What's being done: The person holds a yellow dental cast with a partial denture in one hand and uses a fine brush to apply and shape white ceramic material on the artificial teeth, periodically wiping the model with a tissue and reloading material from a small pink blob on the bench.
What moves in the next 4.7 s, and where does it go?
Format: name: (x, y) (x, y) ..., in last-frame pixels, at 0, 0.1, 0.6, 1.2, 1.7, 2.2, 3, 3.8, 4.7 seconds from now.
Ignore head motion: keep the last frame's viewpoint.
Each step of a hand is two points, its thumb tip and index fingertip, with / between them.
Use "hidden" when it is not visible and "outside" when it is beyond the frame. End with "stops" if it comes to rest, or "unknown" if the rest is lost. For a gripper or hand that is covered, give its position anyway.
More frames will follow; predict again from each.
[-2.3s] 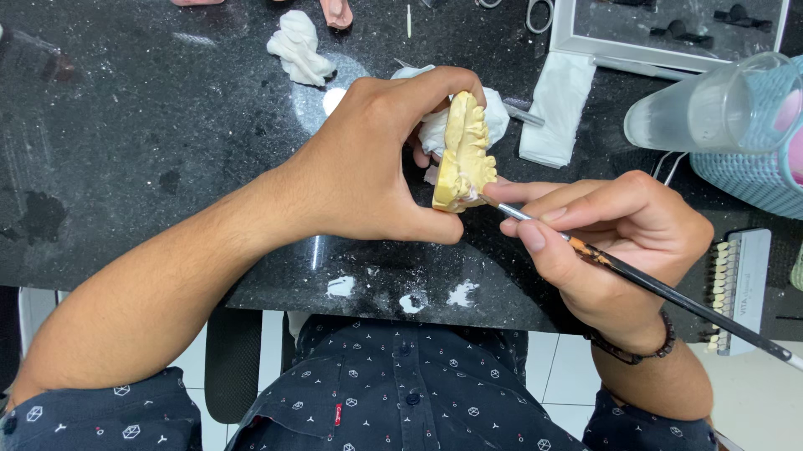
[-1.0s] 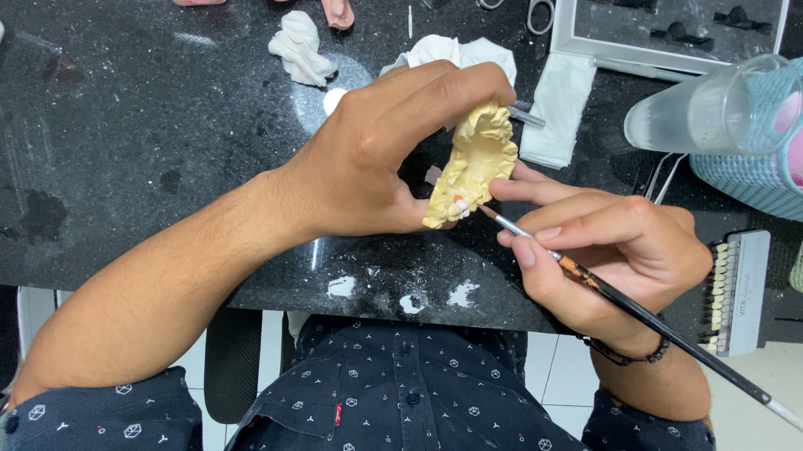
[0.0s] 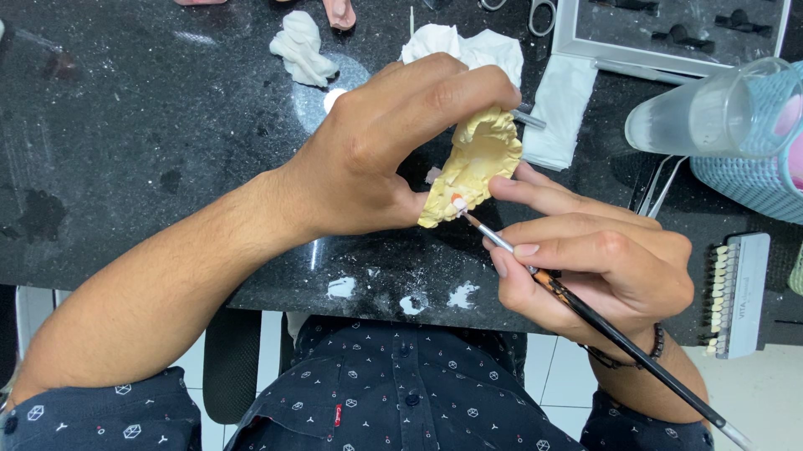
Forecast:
yellow dental cast: (476, 165) (475, 165) (482, 155) (481, 154) (481, 153) (482, 154) (475, 132) (460, 94) (452, 100)
fine brush with black handle: (595, 322) (594, 321) (595, 324) (590, 322) (590, 322) (591, 321) hidden outside (761, 276)
large crumpled white tissue: (467, 50) (468, 50) (483, 72) (484, 71) (484, 69) (484, 68) (424, 106) (406, 102) (385, 108)
left hand: (484, 193)/(496, 108) (482, 194)/(495, 104) (484, 209)/(481, 84) (481, 202)/(478, 86) (485, 202)/(480, 80) (481, 200)/(480, 83) (475, 186)/(473, 61) (473, 150)/(436, 46) (467, 157)/(428, 31)
right hand: (492, 240)/(524, 239) (491, 241)/(524, 240) (501, 239)/(541, 234) (494, 236)/(534, 231) (493, 239)/(529, 231) (492, 239)/(532, 231) (744, 197)/(765, 190) outside (716, 204)/(700, 194)

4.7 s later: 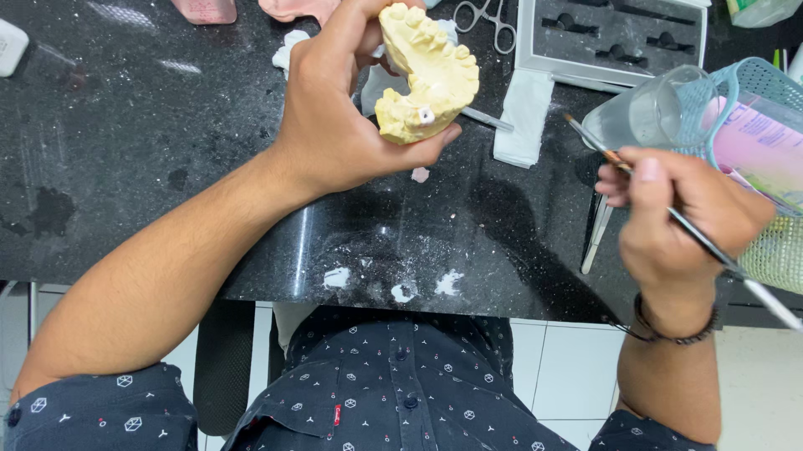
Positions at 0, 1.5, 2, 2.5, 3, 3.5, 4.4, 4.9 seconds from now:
yellow dental cast: (434, 78) (435, 107) (476, 113) (459, 120) (441, 109) (451, 122) stops
fine brush with black handle: (678, 215) (582, 205) (514, 206) (555, 213) (670, 180) (623, 211) (592, 213) (590, 213)
large crumpled white tissue: (383, 85) (422, 32) (472, 43) (465, 137) (472, 149) (476, 161) stops
left hand: (447, 127)/(415, 23) (463, 135)/(401, 47) (471, 175)/(458, 54) (490, 179)/(498, 63) (463, 179)/(464, 73) (481, 190)/(478, 86) (475, 193)/(470, 94) (477, 193)/(473, 89)
right hand: (639, 162)/(629, 158) (517, 165)/(525, 112) (464, 194)/(535, 94) (501, 164)/(543, 92) (670, 183)/(596, 134) (552, 170)/(573, 154) (515, 165)/(549, 152) (511, 165)/(545, 151)

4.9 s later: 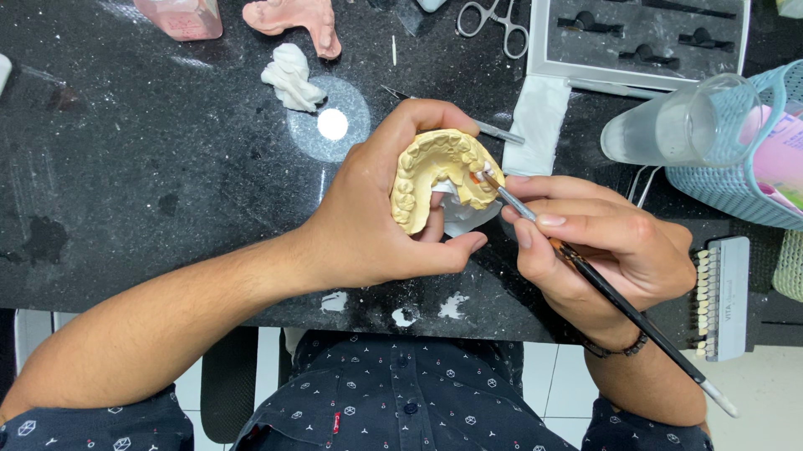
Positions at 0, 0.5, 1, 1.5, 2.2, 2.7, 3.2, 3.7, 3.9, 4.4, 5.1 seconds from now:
yellow dental cast: (439, 168) (436, 166) (425, 161) (425, 157) (471, 175) (439, 151) (328, 40) (316, 54) (319, 47) (329, 51) (402, 143)
fine brush with black handle: (601, 286) (590, 287) (549, 284) (581, 277) (646, 252) (776, 257) outside (570, 204) (570, 198) (567, 191) (739, 266)
large crumpled white tissue: (464, 210) (461, 209) (447, 206) (452, 204) (509, 203) (508, 206) (406, 46) (376, 37) (374, 33) (385, 36) (459, 149)
left hand: (473, 244)/(467, 130) (479, 241)/(464, 131) (472, 236)/(439, 131) (478, 239)/(447, 127) (471, 250)/(507, 113) (439, 212)/(507, 141) (401, 103)/outside (393, 98)/(338, 3) (398, 91)/outside (400, 101)/outside (462, 229)/(445, 83)
right hand: (511, 219)/(549, 209) (506, 221)/(544, 210) (482, 215)/(509, 206) (527, 203)/(558, 198) (616, 193)/(615, 170) (787, 187)/(747, 184) outside (496, 195)/(492, 190) (481, 189)/(492, 192) (475, 189)/(486, 192) (646, 215)/(652, 200)

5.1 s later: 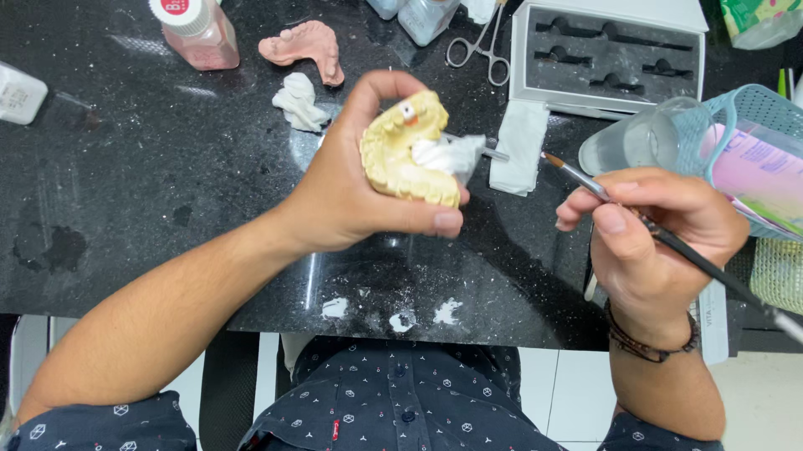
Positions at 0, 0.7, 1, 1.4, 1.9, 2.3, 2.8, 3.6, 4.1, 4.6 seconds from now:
yellow dental cast: (399, 150) (443, 244) (443, 247) (444, 247) (444, 242) (450, 243) (450, 245) (452, 245) (449, 250) (448, 255)
fine brush with black handle: (680, 248) (550, 302) (546, 308) (545, 310) (564, 306) (600, 312) (602, 317) (598, 319) (596, 322) (568, 321)
large crumpled white tissue: (447, 155) (480, 248) (478, 251) (477, 251) (483, 238) (457, 150) (460, 152) (460, 153) (466, 173) (487, 247)
left hand: (451, 222)/(435, 102) (463, 315)/(485, 203) (465, 323)/(490, 205) (466, 322)/(490, 204) (464, 313)/(479, 192) (456, 294)/(481, 197) (458, 293)/(484, 198) (458, 294)/(481, 202) (461, 303)/(478, 207) (461, 316)/(485, 207)
right hand: (604, 210)/(609, 197) (499, 262)/(537, 251) (495, 266)/(531, 257) (491, 262)/(528, 256) (527, 268)/(561, 253) (518, 262)/(545, 256) (517, 260)/(540, 254) (517, 259)/(540, 258) (520, 262)/(545, 259) (500, 270)/(538, 254)

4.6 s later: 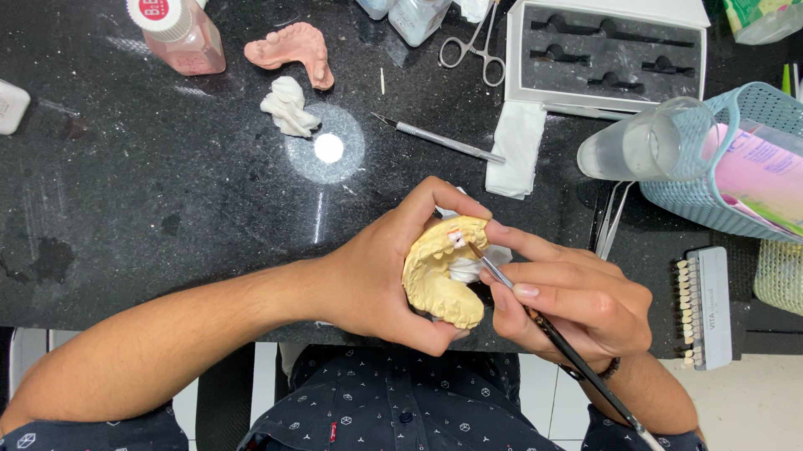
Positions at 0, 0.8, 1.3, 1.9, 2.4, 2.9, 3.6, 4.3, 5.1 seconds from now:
fine brush with black handle: (560, 341) (570, 341) (597, 321) (599, 330) (598, 329) (598, 331) (600, 335) (598, 338) (571, 339)
large crumpled white tissue: (477, 261) (468, 268) (416, 171) (418, 167) (418, 168) (419, 168) (419, 168) (419, 177) (462, 283)
left hand: (450, 332)/(474, 218) (449, 334)/(478, 221) (443, 311)/(465, 208) (443, 311)/(466, 209) (444, 309)/(469, 210) (442, 310)/(467, 209) (439, 310)/(466, 211) (441, 319)/(464, 217) (453, 351)/(466, 237)
right hand: (490, 284)/(528, 270) (500, 273)/(527, 263) (516, 276)/(534, 271) (509, 271)/(526, 270) (509, 273)/(525, 269) (507, 274)/(525, 271) (509, 274)/(527, 271) (514, 274)/(536, 270) (501, 282)/(532, 271)

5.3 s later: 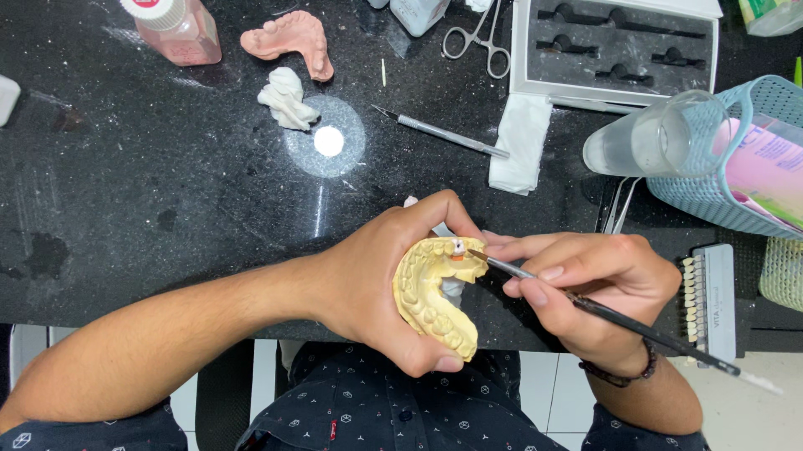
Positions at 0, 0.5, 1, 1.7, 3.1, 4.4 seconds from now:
fine brush with black handle: (612, 316) (605, 326) (625, 322) (631, 309) (627, 309) (546, 351)
large crumpled white tissue: (453, 291) (457, 289) (450, 297) (447, 303) (463, 290) (469, 285)
left hand: (447, 366)/(472, 250) (440, 356)/(468, 255) (437, 365)/(456, 274) (431, 369)/(458, 282) (454, 361)/(467, 253) (467, 366)/(472, 235)
right hand: (526, 280)/(551, 275) (539, 282)/(565, 271) (531, 278)/(552, 274) (528, 276)/(551, 281) (548, 274)/(567, 268) (480, 317)/(511, 293)

